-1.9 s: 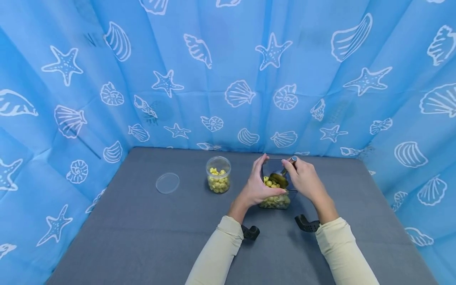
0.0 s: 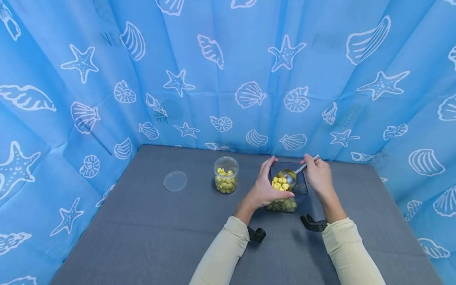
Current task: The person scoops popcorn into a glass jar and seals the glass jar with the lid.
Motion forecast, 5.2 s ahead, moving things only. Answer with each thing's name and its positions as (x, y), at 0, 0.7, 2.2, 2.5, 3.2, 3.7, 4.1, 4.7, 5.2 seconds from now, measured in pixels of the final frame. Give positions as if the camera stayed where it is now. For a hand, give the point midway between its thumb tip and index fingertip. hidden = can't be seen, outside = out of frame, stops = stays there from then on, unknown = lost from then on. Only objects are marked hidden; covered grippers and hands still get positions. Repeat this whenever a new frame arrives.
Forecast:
metal scoop: (289, 176) (292, 173) (297, 166) (297, 166) (298, 165) (296, 160) (291, 156) (281, 152) (267, 150)
left hand: (288, 173) (288, 173) (288, 172) (288, 172) (288, 172) (287, 172) (280, 170) (263, 160) (246, 153)
right hand: (307, 160) (311, 156) (316, 147) (318, 147) (320, 147) (320, 143) (320, 142) (313, 140) (301, 141)

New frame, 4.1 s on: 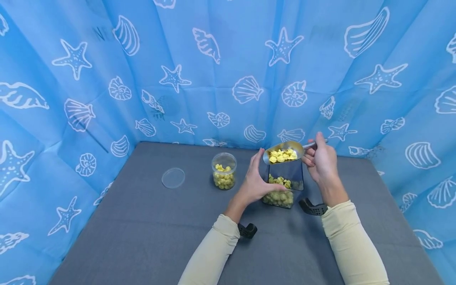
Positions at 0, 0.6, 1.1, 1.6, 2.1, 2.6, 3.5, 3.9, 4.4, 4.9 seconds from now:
metal scoop: (289, 151) (279, 148) (265, 146) (257, 150) (253, 154) (250, 155) (246, 155) (246, 155) (264, 144) (285, 142)
left hand: (278, 165) (261, 156) (244, 149) (236, 151) (235, 155) (234, 158) (234, 158) (235, 158) (234, 155) (254, 153)
right hand: (318, 137) (311, 135) (299, 137) (288, 142) (283, 144) (279, 144) (270, 145) (271, 145) (296, 135) (318, 131)

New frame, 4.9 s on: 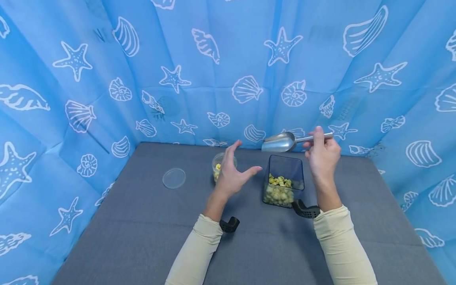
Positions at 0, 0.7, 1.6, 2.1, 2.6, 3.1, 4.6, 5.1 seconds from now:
metal scoop: (285, 142) (292, 157) (283, 166) (280, 172) (279, 176) (281, 175) (289, 167) (290, 164)
left hand: (254, 153) (282, 166) (287, 168) stops
right hand: (317, 130) (315, 138) (296, 148) (293, 159) (290, 160) (293, 157) (305, 146) (308, 145)

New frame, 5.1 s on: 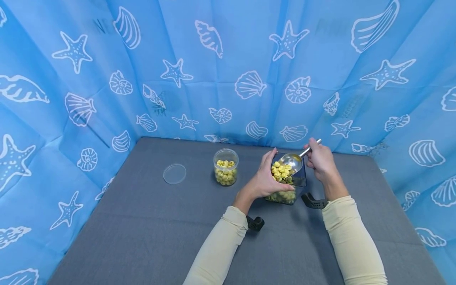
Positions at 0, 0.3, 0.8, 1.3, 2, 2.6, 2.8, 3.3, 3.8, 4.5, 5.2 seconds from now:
metal scoop: (292, 162) (290, 165) (291, 165) (296, 159) (299, 157) (297, 153) (292, 151) (287, 146) (276, 142) (258, 147) (253, 150)
right hand: (311, 143) (306, 145) (309, 145) (315, 141) (320, 140) (319, 137) (319, 136) (317, 134) (310, 134) (290, 139) (284, 143)

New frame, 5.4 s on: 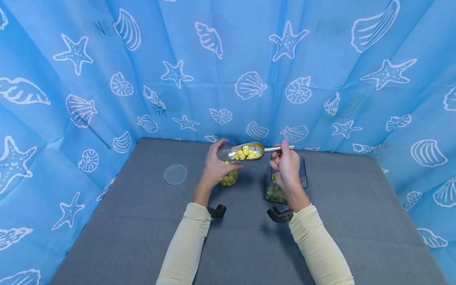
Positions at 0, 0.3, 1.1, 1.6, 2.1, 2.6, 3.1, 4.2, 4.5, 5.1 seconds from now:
metal scoop: (254, 150) (252, 152) (251, 153) (249, 153) (248, 152) (261, 144) (288, 146) (293, 164) (289, 168) (287, 173)
right hand: (285, 143) (283, 143) (281, 143) (278, 143) (279, 142) (296, 136) (325, 136) (319, 148) (312, 153) (305, 159)

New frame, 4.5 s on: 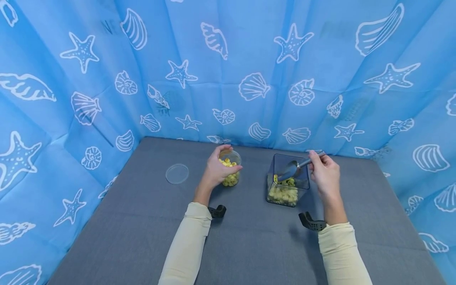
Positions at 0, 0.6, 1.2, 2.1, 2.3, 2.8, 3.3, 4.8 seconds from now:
left hand: (241, 156) (241, 157) (241, 156) (207, 151) (197, 152) (183, 158) (178, 162) (185, 166)
right hand: (315, 155) (308, 160) (325, 158) (261, 178) (250, 177) (242, 164) (236, 161) (229, 165)

